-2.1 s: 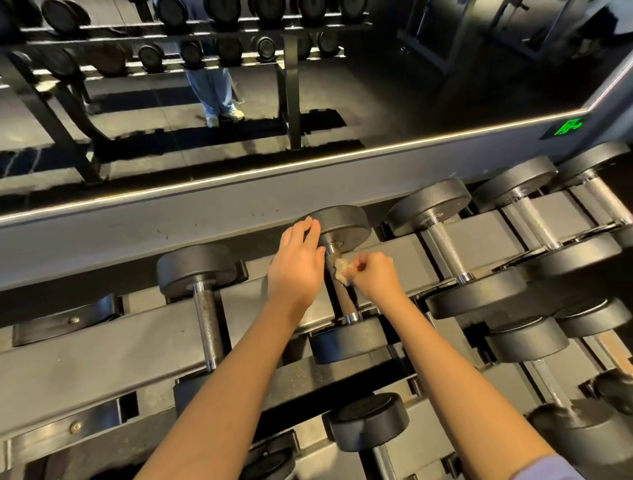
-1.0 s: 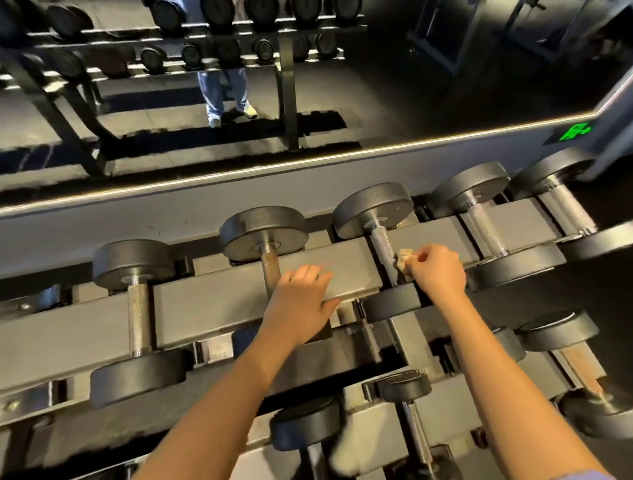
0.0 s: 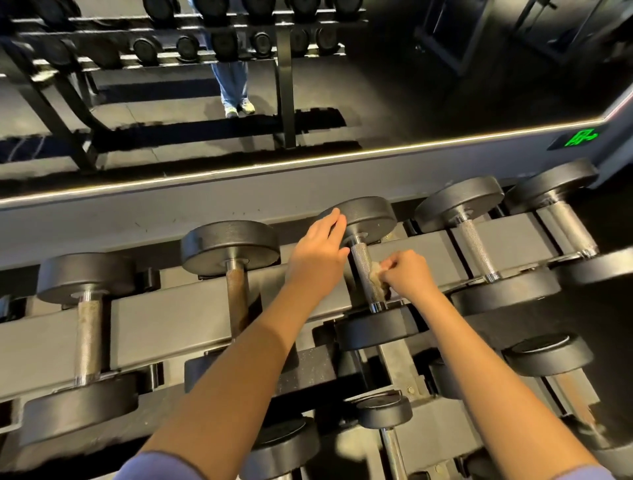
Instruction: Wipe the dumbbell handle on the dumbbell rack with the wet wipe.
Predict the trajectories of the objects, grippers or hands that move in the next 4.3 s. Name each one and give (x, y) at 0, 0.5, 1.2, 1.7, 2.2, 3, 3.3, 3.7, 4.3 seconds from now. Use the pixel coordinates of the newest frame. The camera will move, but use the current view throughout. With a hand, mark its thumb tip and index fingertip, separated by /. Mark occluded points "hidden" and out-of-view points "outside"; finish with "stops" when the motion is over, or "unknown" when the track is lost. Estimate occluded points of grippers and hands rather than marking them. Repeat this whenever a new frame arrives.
crumpled wet wipe: (377, 274) (373, 265) (366, 265) (363, 269) (366, 284) (369, 291) (353, 268) (360, 271) (363, 273)
left hand: (343, 245)/(341, 212) (344, 248)/(340, 215) (342, 244)/(339, 205) (338, 244)/(339, 206) (335, 246)/(338, 208) (374, 298)/(376, 277) (350, 264)/(352, 261) (361, 268)/(360, 261) (360, 267)/(365, 259)
right hand: (386, 275)/(381, 272) (378, 264)/(373, 266) (369, 262)/(370, 262) (363, 265)/(372, 272) (367, 280)/(373, 284) (375, 291)/(370, 286) (390, 279)/(390, 270) (399, 276)/(389, 279) (406, 276)/(396, 278)

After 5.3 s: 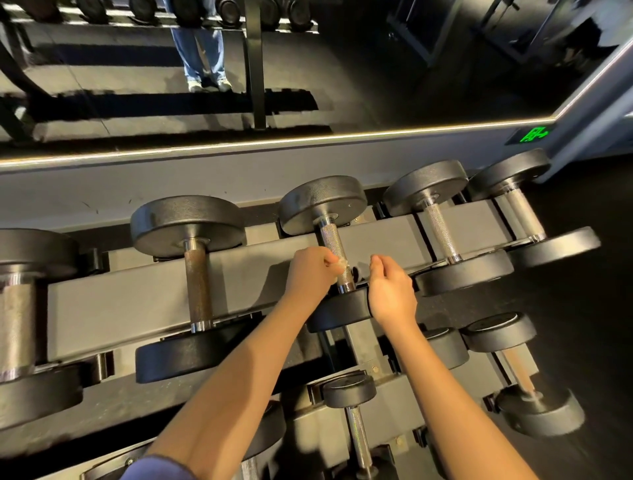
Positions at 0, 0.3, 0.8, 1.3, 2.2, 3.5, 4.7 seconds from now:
crumpled wet wipe: (341, 268) (342, 270) (357, 242) (336, 241) (343, 272) (372, 429) (358, 407)
left hand: (340, 264)/(340, 265) (340, 264)/(339, 259) (340, 228)/(338, 215) (317, 220)/(316, 192) (324, 226)/(316, 193) (342, 424)/(347, 392) (347, 423)/(351, 396)
right hand: (378, 256)/(371, 256) (371, 260)/(361, 263) (364, 239)/(360, 241) (339, 239)/(344, 247) (349, 270)/(349, 270) (376, 425)/(375, 418) (361, 404)/(360, 401)

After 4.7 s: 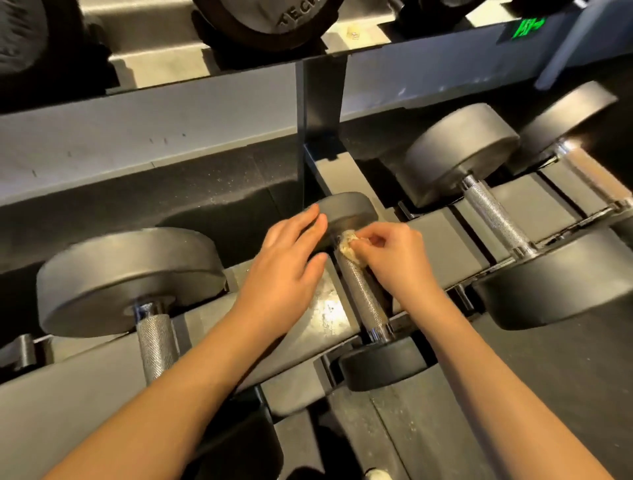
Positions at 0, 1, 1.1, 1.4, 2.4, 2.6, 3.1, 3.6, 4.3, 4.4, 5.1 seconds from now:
crumpled wet wipe: (349, 247) (348, 251) (357, 272) (351, 253) (347, 250) (356, 274) (356, 276) (348, 255) (359, 291) (356, 289) (356, 280)
left hand: (326, 249)/(326, 204) (323, 251)/(322, 202) (324, 249)/(323, 199) (325, 245)/(327, 199) (324, 241)/(326, 199) (324, 242)/(326, 199) (324, 245)/(325, 197) (329, 241)/(331, 194) (374, 307)/(377, 274) (369, 296)/(368, 280) (354, 275)/(354, 283)
right hand: (352, 240)/(350, 239) (351, 247)/(350, 244) (362, 267)/(363, 264) (351, 245)/(351, 250) (350, 244)/(346, 247) (353, 273)/(356, 272) (354, 276)/(361, 275) (351, 248)/(352, 250) (356, 294)/(358, 286) (361, 291)/(364, 275) (403, 286)/(395, 300)

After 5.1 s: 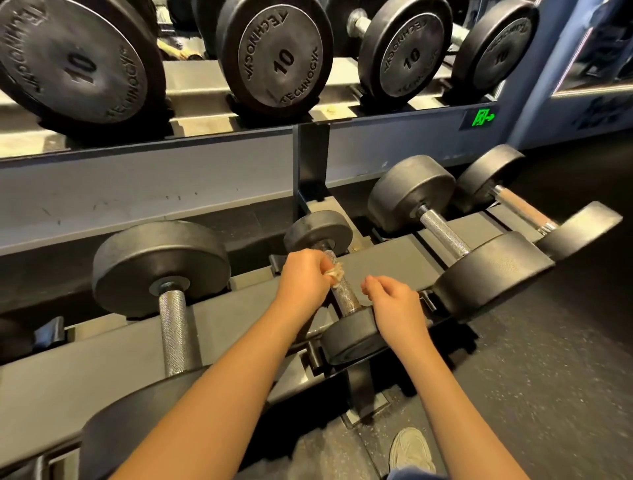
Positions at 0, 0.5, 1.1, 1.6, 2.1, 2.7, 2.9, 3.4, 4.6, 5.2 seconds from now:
crumpled wet wipe: (335, 273) (336, 279) (344, 293) (350, 256) (345, 272) (346, 275) (332, 248) (356, 296) (448, 226) (436, 215)
left hand: (334, 270)/(333, 275) (331, 279)/(332, 280) (342, 300)/(338, 298) (349, 254)/(351, 243) (326, 241)/(318, 216) (320, 242)/(316, 213) (322, 245)/(314, 213) (326, 251)/(315, 216) (410, 207)/(414, 177) (417, 184)/(413, 173)
right hand: (371, 275)/(368, 292) (382, 287)/(366, 298) (381, 289)/(365, 300) (350, 254)/(346, 249) (345, 271)/(346, 268) (346, 274)/(351, 280) (330, 246)/(332, 248) (357, 301)/(359, 301) (457, 226)/(457, 230) (439, 216)/(436, 216)

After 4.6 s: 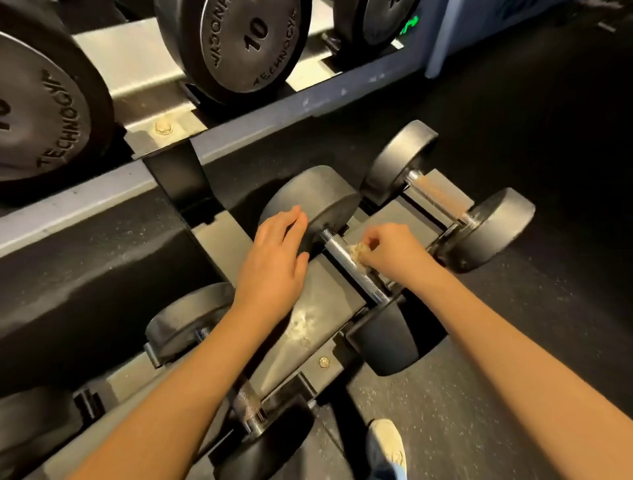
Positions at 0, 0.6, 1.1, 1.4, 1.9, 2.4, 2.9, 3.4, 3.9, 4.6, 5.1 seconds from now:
crumpled wet wipe: (357, 252) (343, 239) (344, 241) (345, 247) (367, 277) (368, 279) (338, 243) (365, 258) (328, 249) (333, 239) (340, 239)
left hand: (304, 252)/(302, 210) (307, 224)/(302, 199) (302, 235)/(299, 206) (309, 225)/(301, 196) (316, 225)/(298, 197) (313, 227)/(297, 196) (311, 229)/(295, 196) (369, 259)/(371, 252) (332, 247)/(327, 248) (336, 233)/(336, 242) (340, 237)/(340, 243)
right hand: (366, 253)/(368, 256) (346, 241)/(342, 240) (344, 242)/(343, 239) (348, 246)/(352, 245) (372, 273)/(376, 275) (373, 278)/(378, 275) (341, 244)/(346, 247) (367, 260)/(360, 250) (384, 255)/(369, 243) (391, 244)/(378, 255) (391, 246)/(382, 262)

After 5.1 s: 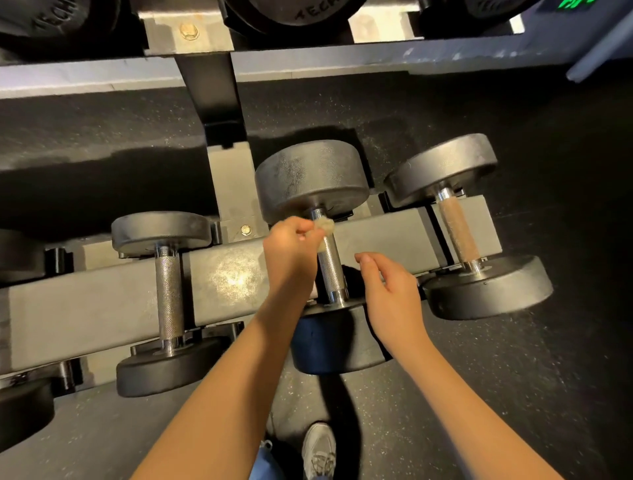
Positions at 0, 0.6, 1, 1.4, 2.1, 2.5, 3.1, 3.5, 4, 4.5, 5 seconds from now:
crumpled wet wipe: (324, 226) (320, 226) (331, 264) (325, 235) (326, 252) (324, 226) (341, 268) (394, 122) outside outside outside
left hand: (325, 223)/(323, 228) (324, 227)/(315, 233) (335, 260)/(336, 273) (293, 194)/(289, 168) (290, 195)/(290, 169) (291, 195)/(289, 168) (296, 195)/(290, 170) (264, 33)/outside outside outside outside
right hand: (365, 258)/(351, 267) (368, 259)/(351, 269) (341, 271)/(335, 246) (327, 247)/(326, 230) (324, 254)/(327, 254) (322, 225)/(327, 239) (342, 273)/(341, 268) (387, 141)/(402, 124) outside outside outside

